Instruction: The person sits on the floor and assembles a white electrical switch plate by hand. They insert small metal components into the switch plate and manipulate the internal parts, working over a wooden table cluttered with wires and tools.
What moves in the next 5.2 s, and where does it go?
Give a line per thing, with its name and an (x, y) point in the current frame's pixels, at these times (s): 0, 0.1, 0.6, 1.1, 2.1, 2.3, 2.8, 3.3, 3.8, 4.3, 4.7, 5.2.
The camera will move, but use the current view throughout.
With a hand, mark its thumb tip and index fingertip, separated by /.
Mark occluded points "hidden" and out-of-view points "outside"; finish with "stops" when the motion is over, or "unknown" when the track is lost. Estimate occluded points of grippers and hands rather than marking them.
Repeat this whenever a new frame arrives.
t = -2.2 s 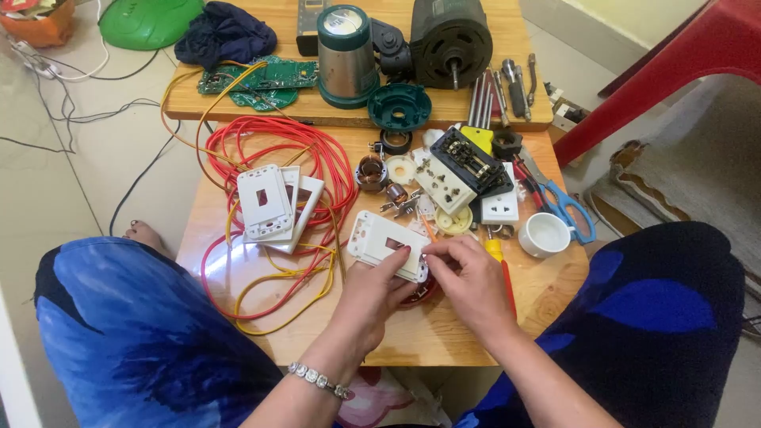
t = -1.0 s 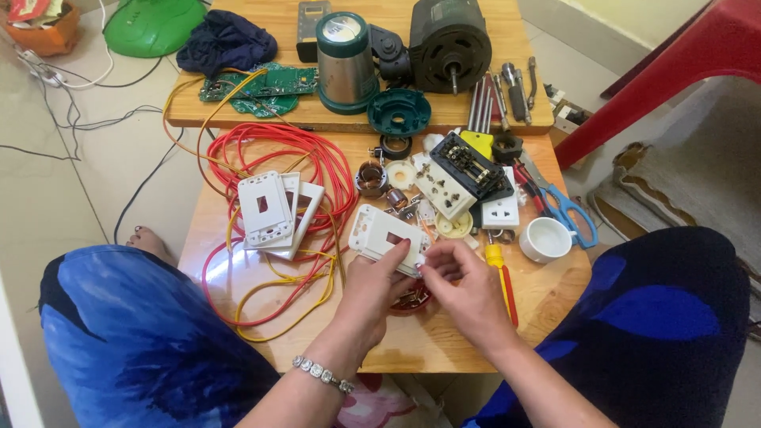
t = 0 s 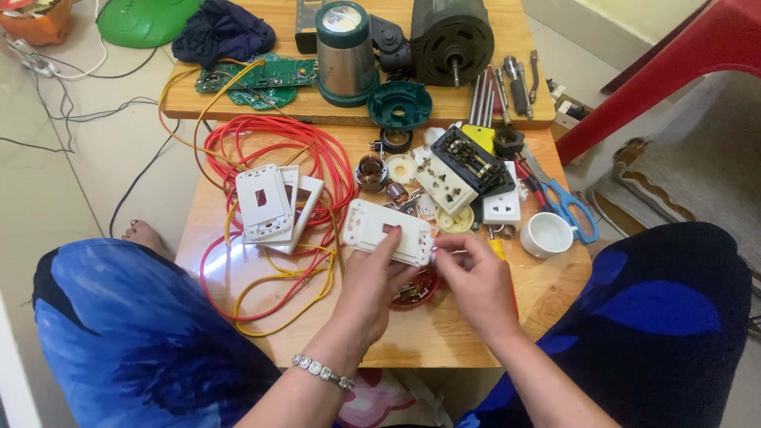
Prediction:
white plastic switch plate: (388, 233) (395, 235) (400, 240) (410, 244) (400, 247) stops
left hand: (398, 222)/(390, 235) (406, 226)/(398, 238) (411, 229)/(400, 244) (423, 237)/(409, 243) (399, 252)/(384, 241) (403, 251)/(392, 240) (399, 244)/(401, 240) (401, 247)/(405, 242) (397, 251)/(402, 247) (389, 247)/(393, 247) stops
right hand: (438, 258)/(435, 248) (442, 252)/(440, 242) (446, 245)/(446, 234) (444, 238)/(440, 226) (443, 251)/(444, 237) (447, 250)/(443, 239) (447, 248)/(449, 240) (439, 252)/(437, 249) (438, 251)/(437, 245) (439, 247)/(440, 243) (417, 259)/(417, 256) (425, 260)/(426, 256)

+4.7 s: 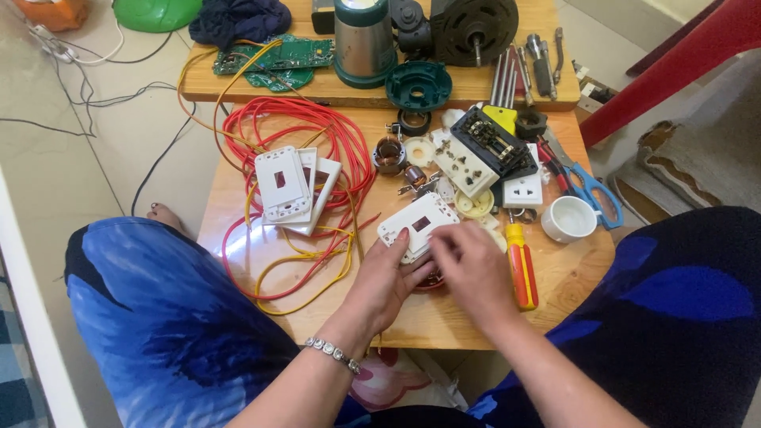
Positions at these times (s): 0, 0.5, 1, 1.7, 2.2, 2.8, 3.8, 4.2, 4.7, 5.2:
left hand: (403, 228)/(407, 229) (402, 227)/(407, 230) (401, 227)/(404, 230) (402, 227)/(403, 232) (396, 225)/(404, 232) (396, 226)/(405, 232) (396, 226)/(401, 231) (395, 224)/(402, 230) (372, 213)/(407, 231) (383, 221)/(409, 230)
right hand: (432, 241)/(432, 237) (439, 242)/(441, 238) (456, 240)/(454, 230) (455, 234)/(457, 236) (470, 223)/(469, 220) (457, 235)/(458, 229) (422, 258)/(417, 251) (406, 264)/(403, 256) (407, 234)/(408, 231) (398, 241)/(399, 235)

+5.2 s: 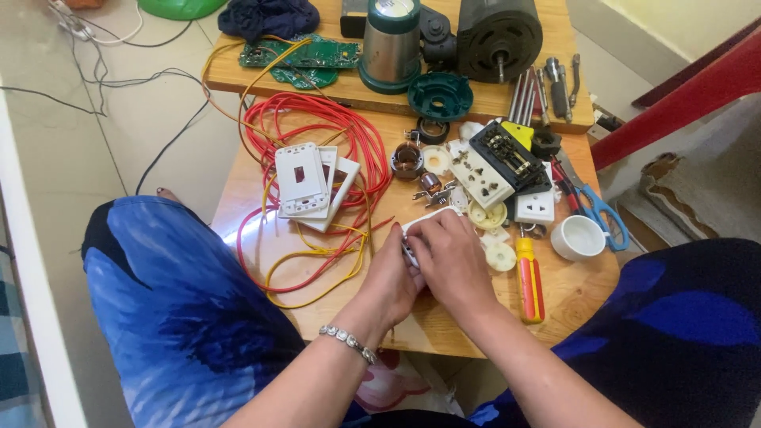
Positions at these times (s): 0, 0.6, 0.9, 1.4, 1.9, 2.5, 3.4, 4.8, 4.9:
left hand: (394, 221)/(416, 233) (399, 222)/(416, 238) (391, 219)/(409, 233) (390, 223)/(405, 237) (420, 229)/(415, 234) (420, 225)/(411, 227) (418, 226)/(411, 232) (426, 234)/(416, 231) (425, 233)/(415, 230)
right hand: (409, 242)/(410, 236) (416, 249)/(420, 247) (443, 263)/(441, 257) (451, 261)/(449, 257) (472, 246)/(474, 241) (470, 231)/(470, 230) (457, 218)/(456, 216) (442, 217)/(433, 215) (455, 214)/(448, 209)

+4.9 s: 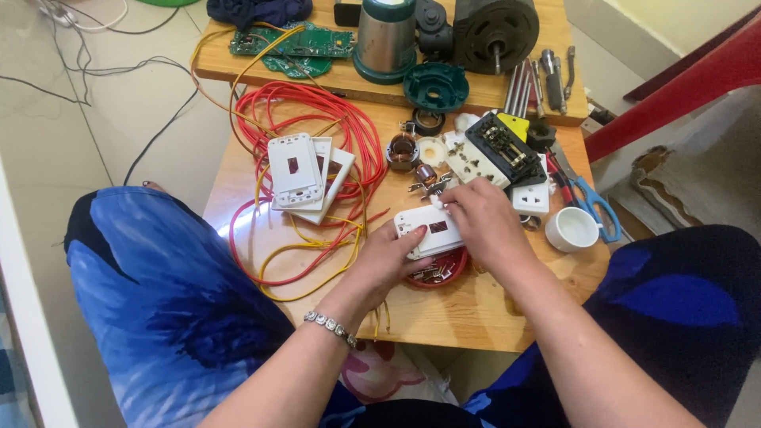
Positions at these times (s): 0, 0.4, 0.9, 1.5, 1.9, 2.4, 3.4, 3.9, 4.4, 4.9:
white plastic switch plate: (430, 231) (429, 231) (424, 234) (429, 233) (431, 233) (431, 230) (448, 207) (422, 227) (420, 232) (428, 235)
left hand: (421, 227)/(411, 224) (420, 228)/(411, 225) (421, 230)/(415, 228) (421, 229)/(411, 227) (422, 230)/(410, 227) (422, 228)/(409, 228) (405, 175)/(402, 201) (398, 207)/(396, 203) (403, 210)/(395, 195) (409, 216)/(403, 199)
right hand: (452, 208)/(444, 203) (440, 214)/(416, 207) (417, 212)/(408, 212) (444, 210)/(433, 208) (453, 207)/(441, 205) (471, 218)/(467, 217) (497, 197)/(493, 186) (461, 237)/(455, 225) (452, 233)/(450, 220) (448, 219)/(441, 214)

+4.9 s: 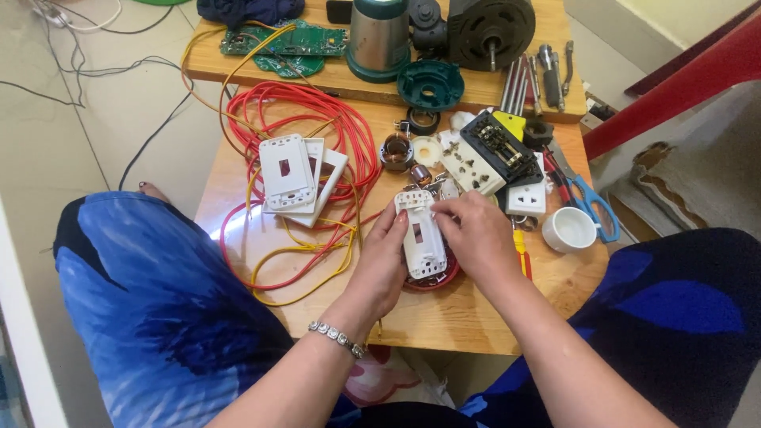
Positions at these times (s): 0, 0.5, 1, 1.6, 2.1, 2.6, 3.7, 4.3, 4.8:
right hand: (440, 218)/(434, 213) (433, 222)/(430, 219) (431, 215)/(430, 213) (429, 220)/(424, 214) (425, 217)/(419, 212) (410, 232)/(402, 226) (447, 201)/(442, 194) (409, 207)/(404, 201) (409, 205)/(405, 198)

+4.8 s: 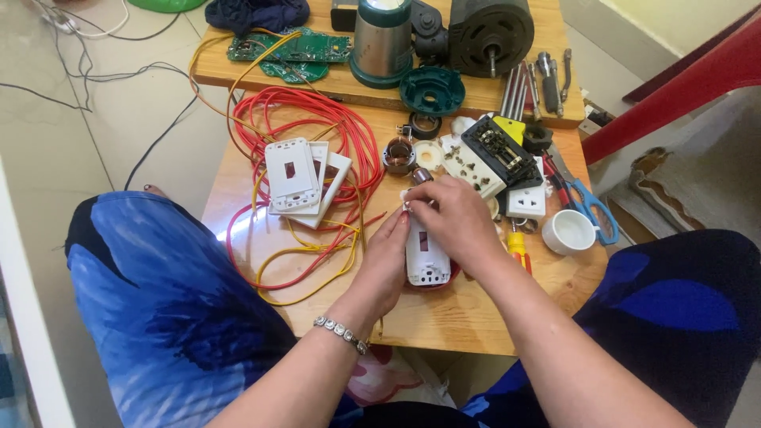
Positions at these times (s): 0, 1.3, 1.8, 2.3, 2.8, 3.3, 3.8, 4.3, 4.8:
white plastic switch plate: (426, 241) (418, 237) (437, 238) (436, 230) (436, 231) (436, 230) (435, 231) (435, 230) (432, 224)
left hand: (406, 214)/(410, 203) (406, 222)/(396, 210) (411, 217)/(406, 197) (416, 236)/(401, 200) (420, 240)/(404, 207) (422, 242)/(410, 210) (428, 252)/(416, 211) (428, 254)/(417, 212) (424, 247)/(409, 207)
right hand: (412, 207)/(409, 200) (439, 222)/(437, 224) (441, 217)/(436, 210) (465, 205)/(460, 195) (455, 217)/(453, 212) (458, 213)/(452, 208) (453, 205)/(452, 200) (456, 206)/(459, 206) (460, 201)/(459, 200)

